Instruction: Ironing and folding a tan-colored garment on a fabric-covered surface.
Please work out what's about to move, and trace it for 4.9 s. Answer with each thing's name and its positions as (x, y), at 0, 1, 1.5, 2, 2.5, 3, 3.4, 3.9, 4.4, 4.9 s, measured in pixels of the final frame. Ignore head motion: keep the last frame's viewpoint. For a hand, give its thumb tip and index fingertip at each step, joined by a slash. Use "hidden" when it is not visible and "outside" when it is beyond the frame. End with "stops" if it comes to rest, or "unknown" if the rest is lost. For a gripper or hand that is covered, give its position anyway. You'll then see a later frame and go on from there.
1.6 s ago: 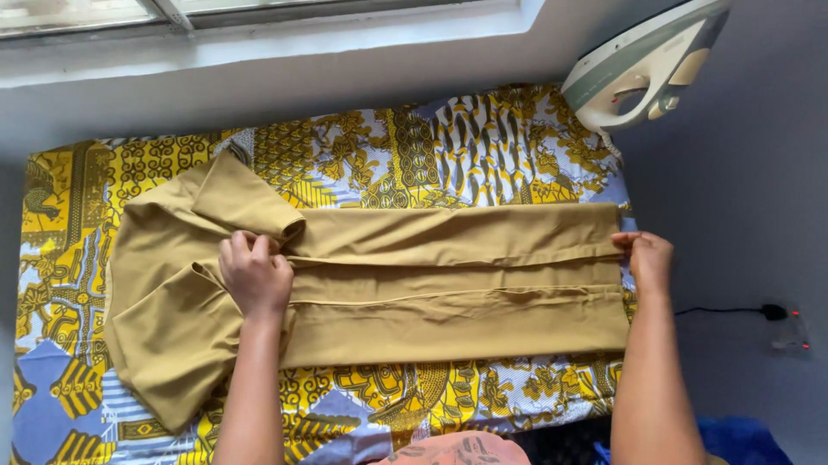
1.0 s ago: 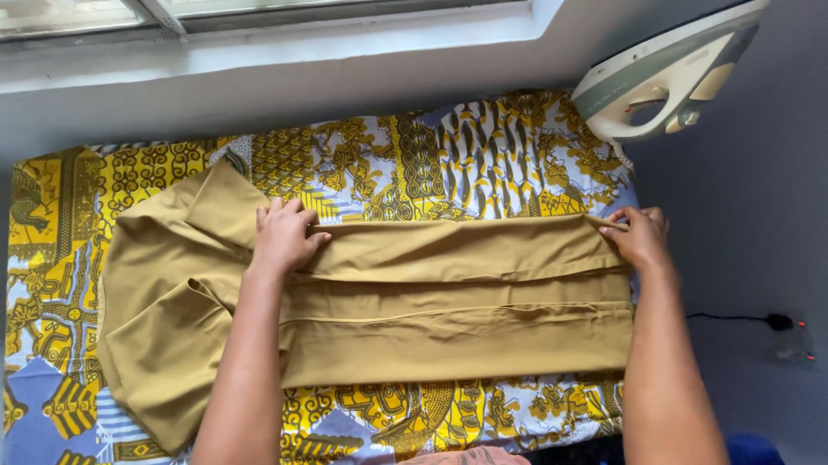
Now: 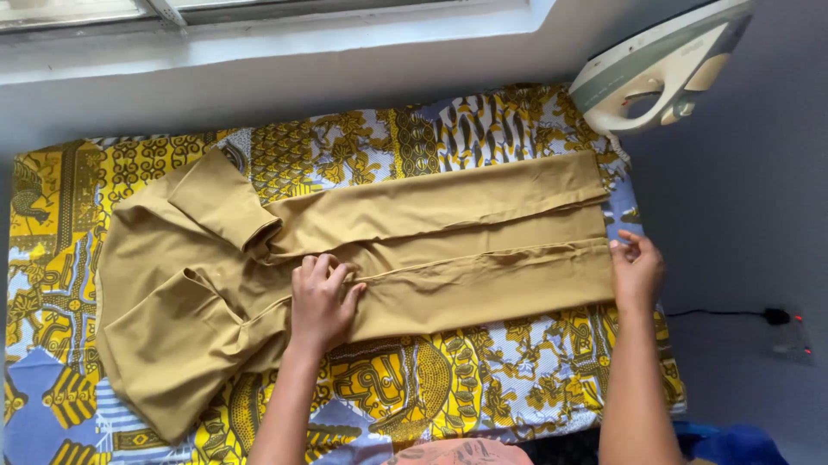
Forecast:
left hand: (364, 288)/(353, 271) (346, 297)/(334, 286) (331, 276)/(320, 272) (343, 248)/(341, 244) (338, 267)/(337, 263) (357, 230)/(323, 205) (359, 239)/(324, 215) (377, 287)/(371, 275) (370, 267)/(365, 266) (349, 278)/(337, 280)
right hand: (619, 243)/(624, 232) (605, 267)/(619, 241) (610, 256)/(621, 243) (596, 212)/(593, 196) (601, 231)/(595, 221) (548, 214)/(562, 179) (555, 215)/(570, 181) (603, 261)/(619, 239) (603, 257)/(620, 242) (613, 277)/(624, 275)

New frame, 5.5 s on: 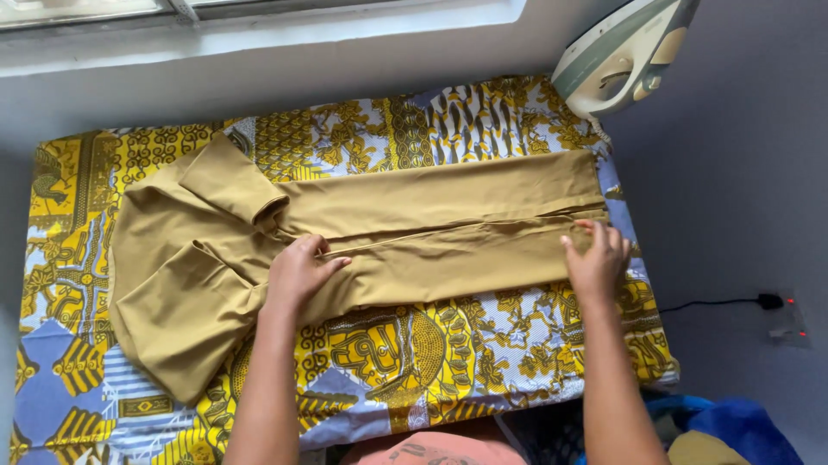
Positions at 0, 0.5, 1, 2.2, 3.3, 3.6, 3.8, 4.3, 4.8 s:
tan short-sleeved garment: (362, 245) (354, 244) (350, 244) (320, 245) (328, 244) (339, 242) (343, 241) (340, 243) (331, 242)
left hand: (347, 261)/(322, 252) (270, 281)/(280, 266) (218, 277)/(194, 258) (149, 280)/(151, 255) (139, 260)/(110, 250) (144, 267)/(124, 265) (162, 305)/(145, 293) (144, 325)/(131, 321) (158, 275)/(128, 256)
right hand: (566, 241)/(583, 225) (402, 276)/(402, 258) (398, 270)/(395, 255) (246, 271)/(247, 247) (281, 253)/(271, 247) (285, 261)/(271, 244) (259, 264)/(268, 244) (274, 268)/(273, 248) (282, 248)/(281, 227)

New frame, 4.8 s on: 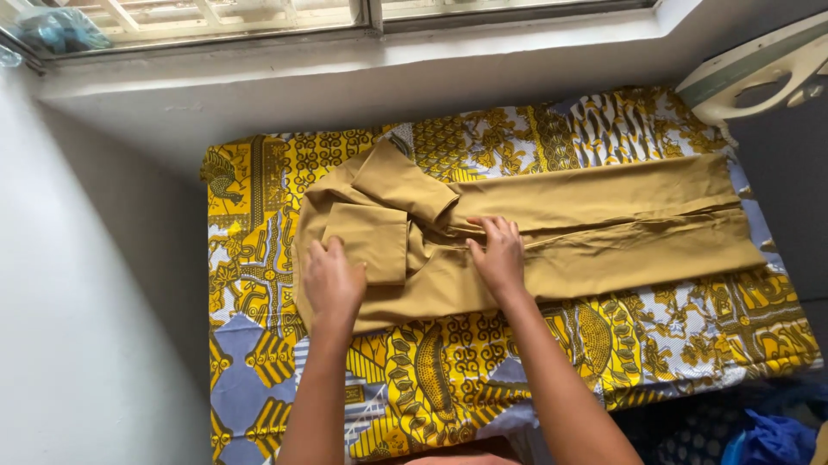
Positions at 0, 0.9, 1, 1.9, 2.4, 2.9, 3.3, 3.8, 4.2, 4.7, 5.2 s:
white and teal clothes iron: (761, 72) (761, 72) (761, 72) (761, 72) (761, 72) (761, 72) (761, 72) (761, 72) (761, 72) (765, 73) (727, 90)
left hand: (361, 265)/(337, 247) (392, 258)/(382, 236) (394, 252)/(381, 237) (330, 219)/(307, 227) (327, 224)/(296, 211) (474, 254)/(460, 230) (579, 278)/(544, 247) (588, 280)/(551, 249) (617, 242)/(569, 217) (689, 210)/(665, 169) (679, 211)/(657, 182)
right hand: (470, 243)/(471, 224) (409, 191)/(406, 154) (412, 166)/(412, 154) (453, 200)/(450, 193) (465, 226)/(465, 205) (512, 245)/(519, 220) (603, 261)/(629, 225) (622, 265)/(641, 228) (658, 229)/(672, 201) (777, 85)/(807, 77) (779, 79)/(787, 57)

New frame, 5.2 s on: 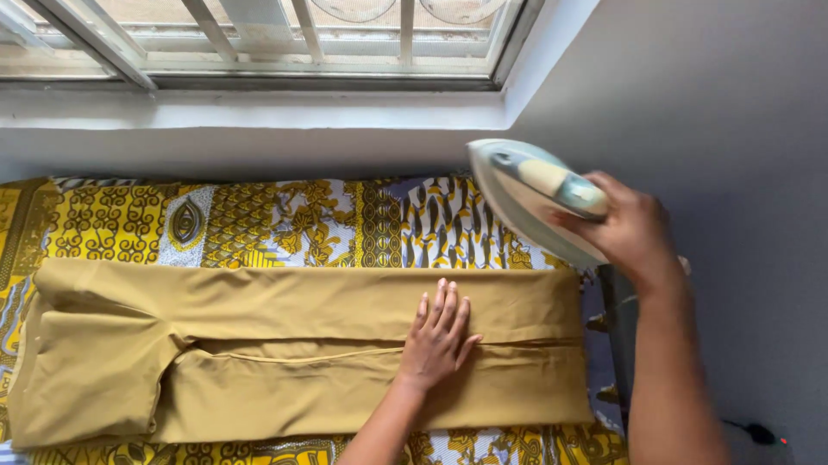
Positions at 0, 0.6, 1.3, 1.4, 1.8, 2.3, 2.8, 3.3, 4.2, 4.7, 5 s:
white and teal clothes iron: (543, 200) (488, 207) (565, 296) (549, 325) (502, 378) (528, 388) (537, 380) (582, 420) (569, 347) (594, 381) (601, 392)
left hand: (480, 336)/(462, 296) (472, 326)/(460, 299) (450, 326)/(440, 303) (427, 334)/(417, 307) (426, 375)/(406, 326) (425, 376)/(406, 328) (421, 375)/(402, 327) (421, 375)/(403, 327) (488, 358)/(468, 309) stops
right hand: (550, 215)/(569, 186) (462, 207)/(482, 177) (551, 291)/(573, 263) (543, 320)/(565, 297) (494, 375)/(518, 343) (526, 377)/(554, 357) (540, 367)/(568, 363) (584, 407)/(614, 387) (576, 326)/(604, 318) (609, 361)/(638, 356) (609, 371)/(640, 366)

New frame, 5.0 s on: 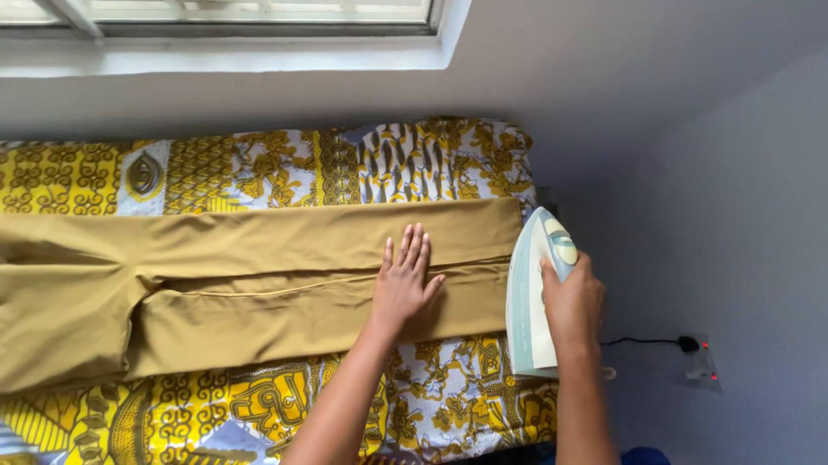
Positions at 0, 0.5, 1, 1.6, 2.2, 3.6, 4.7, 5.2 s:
white and teal clothes iron: (543, 292) (384, 310) (352, 280) (374, 310) (329, 309) (234, 267) (263, 314) (251, 337)
left hand: (441, 271)/(421, 230) (305, 289)/(287, 251) (291, 299)/(267, 257) (290, 298)/(264, 256) (230, 295)/(212, 262) (182, 265)/(177, 243) (162, 304)/(172, 293) (162, 299)/(179, 285)
right hand: (542, 259)/(569, 255) (378, 282)/(406, 249) (348, 252)/(375, 227) (371, 281)/(401, 255) (324, 284)/(350, 245) (207, 250)/(208, 208) (251, 315)/(253, 265) (220, 355)/(226, 309)

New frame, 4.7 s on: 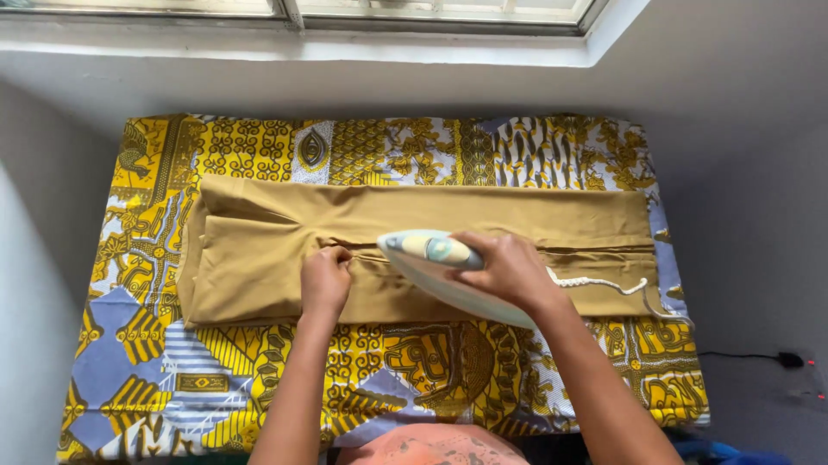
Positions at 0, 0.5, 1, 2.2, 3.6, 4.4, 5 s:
white and teal clothes iron: (459, 274) (437, 295) (409, 307) (429, 295) (500, 297) (528, 311) (548, 292)
left hand: (338, 260)/(345, 253) (329, 258)/(341, 248) (328, 256)/(339, 245) (327, 252)/(331, 250) (401, 264)/(390, 260) (386, 257)/(384, 253) (380, 251)/(378, 245)
right hand: (451, 273)/(453, 230) (412, 306)/(414, 268) (385, 329)/(381, 291) (402, 296)/(414, 262) (488, 290)/(501, 258) (522, 306)/(536, 271) (534, 300)/(536, 258)

